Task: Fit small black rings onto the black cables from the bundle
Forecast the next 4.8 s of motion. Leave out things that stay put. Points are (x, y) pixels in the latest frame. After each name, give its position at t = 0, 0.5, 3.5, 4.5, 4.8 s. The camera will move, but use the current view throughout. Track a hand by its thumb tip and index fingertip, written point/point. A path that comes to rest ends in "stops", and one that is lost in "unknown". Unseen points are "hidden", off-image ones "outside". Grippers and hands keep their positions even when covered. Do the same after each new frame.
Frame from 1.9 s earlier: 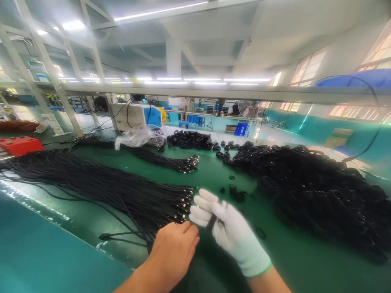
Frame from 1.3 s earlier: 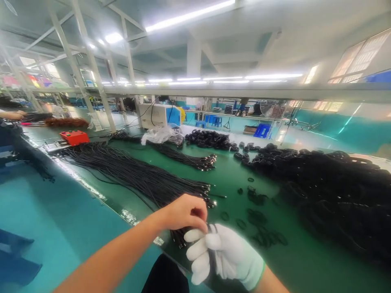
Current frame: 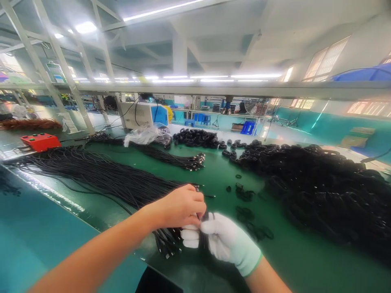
black cable with metal plugs: (204, 232) (207, 246) (202, 279) (206, 267) outside
left hand: (203, 224)/(199, 218) (203, 226)/(198, 225) (173, 250)/(173, 268) outside (178, 289)/(176, 289)
right hand: (201, 227)/(194, 221) (203, 233)/(194, 236) (203, 287)/(191, 269) (203, 254)/(194, 234) outside

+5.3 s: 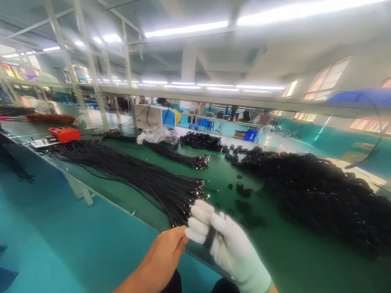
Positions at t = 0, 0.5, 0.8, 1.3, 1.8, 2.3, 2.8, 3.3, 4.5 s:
black cable with metal plugs: (210, 236) (215, 230) (204, 246) (199, 256) (198, 268) (178, 255) (147, 279) (185, 289) (179, 253)
left hand: (189, 236)/(191, 252) (196, 240)/(195, 254) (197, 235)/(193, 233) (195, 222)/(194, 227) (195, 242)/(192, 239) (175, 229)/(177, 229) (148, 266)/(155, 254) outside/(182, 279) (179, 223)/(191, 224)

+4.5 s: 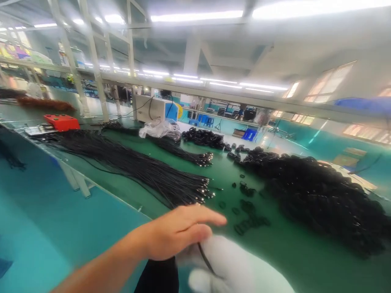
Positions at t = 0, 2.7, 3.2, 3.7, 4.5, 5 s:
black cable with metal plugs: (205, 257) (230, 252) (244, 220) (231, 243) (224, 267) (238, 234)
left hand: (202, 225)/(211, 226) (222, 213)/(218, 219) unknown
right hand: (205, 261)/(187, 258) (238, 238)/(217, 240) (245, 202)/(241, 206) (252, 223)/(239, 226) unknown

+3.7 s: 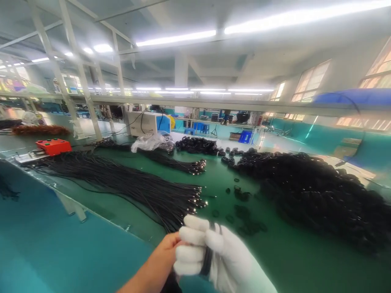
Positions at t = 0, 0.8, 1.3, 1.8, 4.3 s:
black cable with metal plugs: (208, 256) (203, 284) (219, 245) (209, 260) (204, 268)
left hand: (194, 237)/(194, 254) (197, 244)/(202, 247) (194, 267)/(199, 280) (206, 253)/(196, 247) (197, 262)/(206, 260)

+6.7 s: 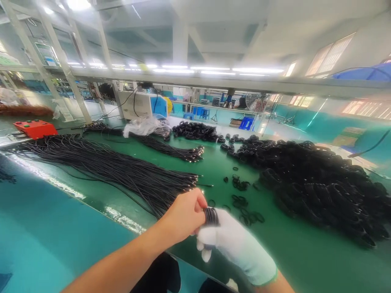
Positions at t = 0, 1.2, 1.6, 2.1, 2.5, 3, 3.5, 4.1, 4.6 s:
black cable with metal plugs: (210, 221) (267, 188) (246, 194) (236, 200) (239, 197) (225, 199) (230, 201) (231, 202) (219, 196)
small black ring: hidden hidden (218, 198) (221, 204) (221, 206) (221, 209) (222, 206) (228, 206) (220, 199)
left hand: (204, 215)/(204, 211) (216, 191)/(217, 193) (219, 195)/(218, 200) (220, 200)/(212, 210) unknown
right hand: (200, 237)/(197, 237) (264, 180)/(254, 177) (238, 189)/(236, 185) (234, 205)/(221, 195) (233, 219)/(220, 201) (218, 215)/(212, 188) (221, 212)/(219, 196) (235, 210)/(214, 199) (220, 202)/(211, 192)

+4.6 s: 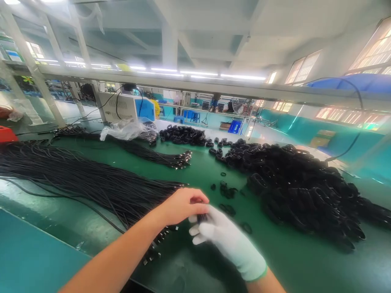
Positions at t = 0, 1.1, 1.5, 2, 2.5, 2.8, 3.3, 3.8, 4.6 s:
black cable with metal plugs: (202, 213) (200, 223) (222, 203) (263, 179) hidden hidden hidden hidden hidden
small black ring: (202, 216) (199, 223) (222, 205) hidden hidden hidden hidden hidden hidden
black cable with metal plugs: hidden hidden hidden hidden hidden hidden (107, 194) (90, 161) (164, 192)
left hand: (207, 207)/(209, 203) (192, 208)/(201, 204) (177, 198)/(175, 192) unknown
right hand: (201, 222)/(193, 208) (203, 220)/(193, 211) (225, 200)/(219, 193) (262, 174)/(266, 169) (264, 171)/(265, 163) (203, 207)/(207, 192) (182, 219)/(187, 207) (214, 199)/(217, 190) (198, 196)/(166, 218)

